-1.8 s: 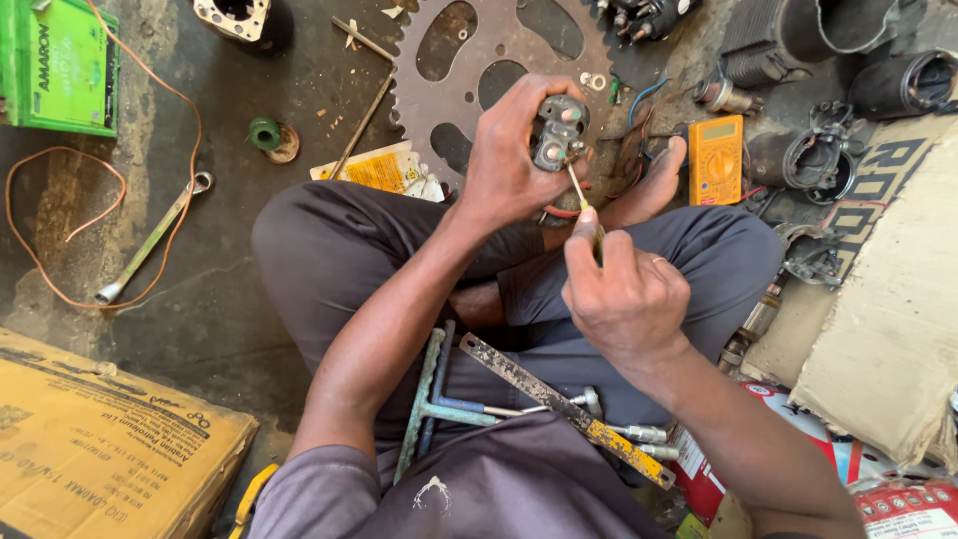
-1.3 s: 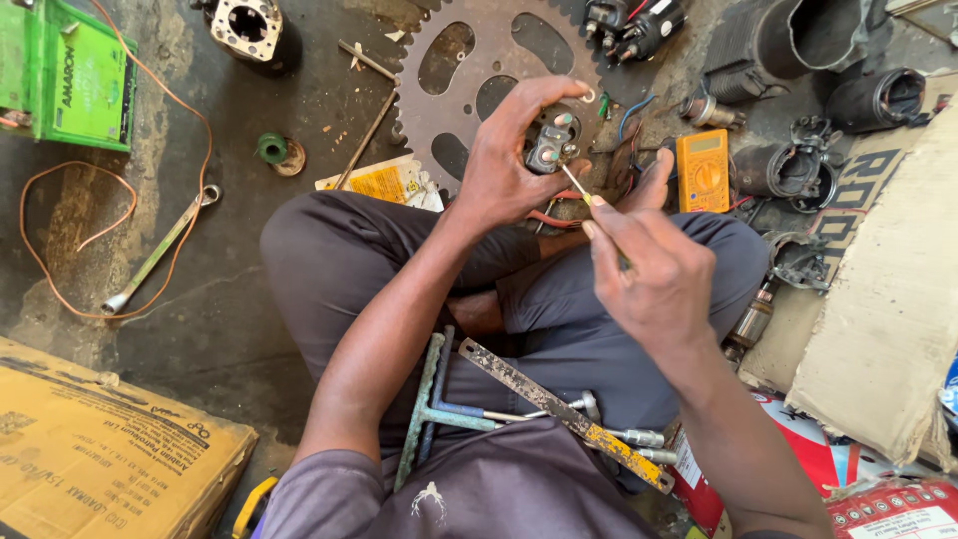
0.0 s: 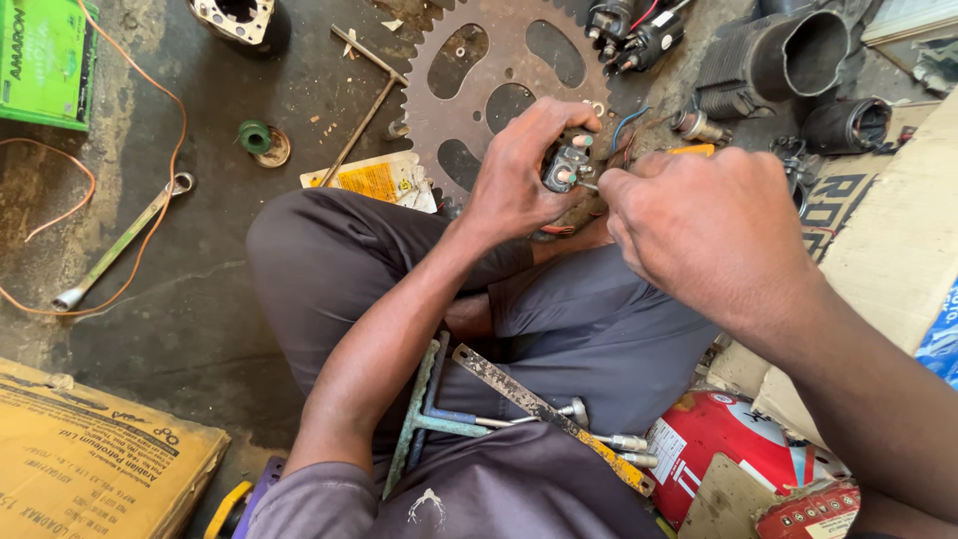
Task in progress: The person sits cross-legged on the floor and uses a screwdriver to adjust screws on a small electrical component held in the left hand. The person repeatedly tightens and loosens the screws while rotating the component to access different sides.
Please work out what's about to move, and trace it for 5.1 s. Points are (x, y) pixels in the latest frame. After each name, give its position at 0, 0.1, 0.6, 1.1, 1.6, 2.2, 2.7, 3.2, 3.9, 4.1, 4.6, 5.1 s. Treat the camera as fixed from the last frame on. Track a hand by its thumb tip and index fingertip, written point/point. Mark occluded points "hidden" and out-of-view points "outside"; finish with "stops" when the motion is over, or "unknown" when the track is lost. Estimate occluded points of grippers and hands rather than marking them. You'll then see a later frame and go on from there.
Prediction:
yellow-handled screwdriver: (602, 189) (599, 188) (618, 197) (643, 210) (616, 204) (619, 191) (608, 193) (612, 186) (622, 199) (608, 189) (609, 190) (613, 213)
left hand: (588, 181)/(590, 119) (590, 182)/(592, 117) (578, 183)/(591, 121) (603, 196)/(596, 125) (563, 141)/(590, 124) (567, 119)/(589, 124) (569, 118)/(591, 121) (564, 117)/(588, 116) (564, 119)/(589, 118) (563, 115)/(589, 116) (560, 118)/(584, 119) (560, 123)/(583, 124)
right hand: (614, 217)/(631, 200) (617, 218)/(630, 198) (615, 225)/(633, 206) (690, 144)/(675, 184) (742, 154)/(684, 214) (745, 184)/(700, 240) (725, 188)/(686, 232) (727, 207)/(692, 251) (718, 215)/(678, 249) (716, 215)/(681, 253) (741, 222)/(700, 247) (733, 213)/(695, 246)

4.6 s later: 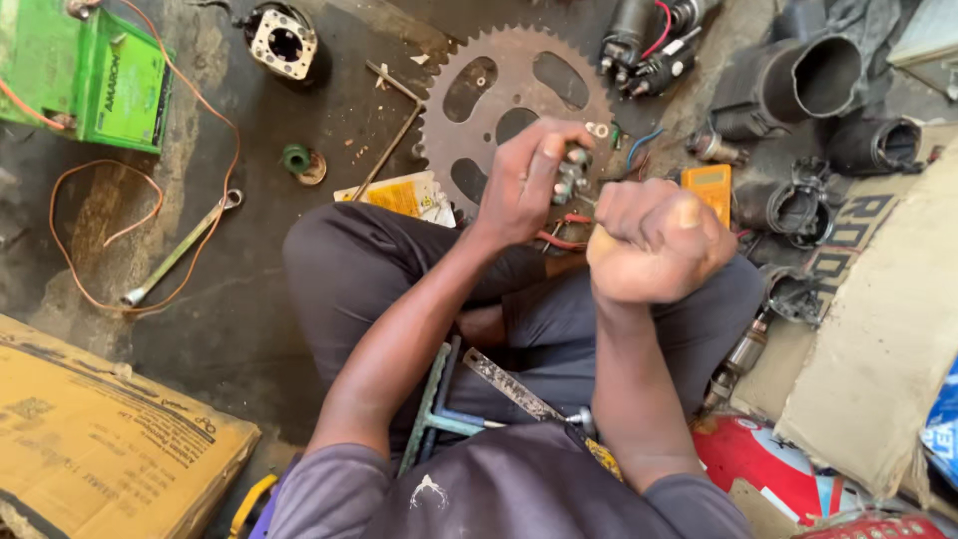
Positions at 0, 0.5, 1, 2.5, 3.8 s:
yellow-handled screwdriver: (594, 205) (601, 227) (718, 241) (622, 254) (607, 260)
left hand: (554, 143)/(578, 145) (554, 147)/(577, 149) (557, 158)/(579, 152) (607, 198)/(589, 146) (609, 205)/(592, 157)
right hand: (711, 232)/(680, 258) (709, 226)/(679, 258) (781, 243)/(783, 249) (603, 258)/(651, 270) (606, 276)/(597, 230)

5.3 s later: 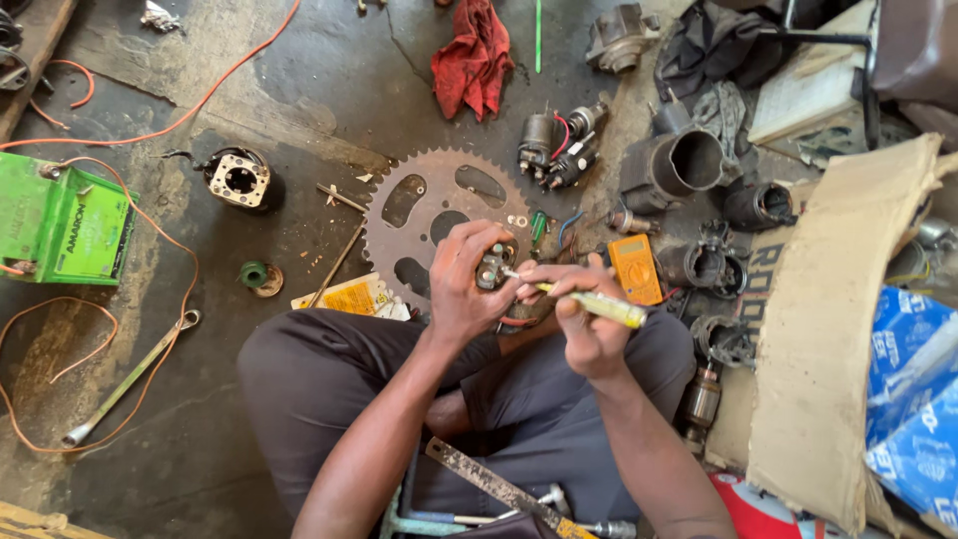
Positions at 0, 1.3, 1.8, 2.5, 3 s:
yellow-handled screwdriver: (576, 296) (556, 315) (543, 320) (544, 318) (530, 325)
right hand: (565, 303)/(559, 288) (534, 288)/(550, 298) (523, 292)/(540, 306) (527, 288)/(543, 305) (513, 291)/(529, 308)

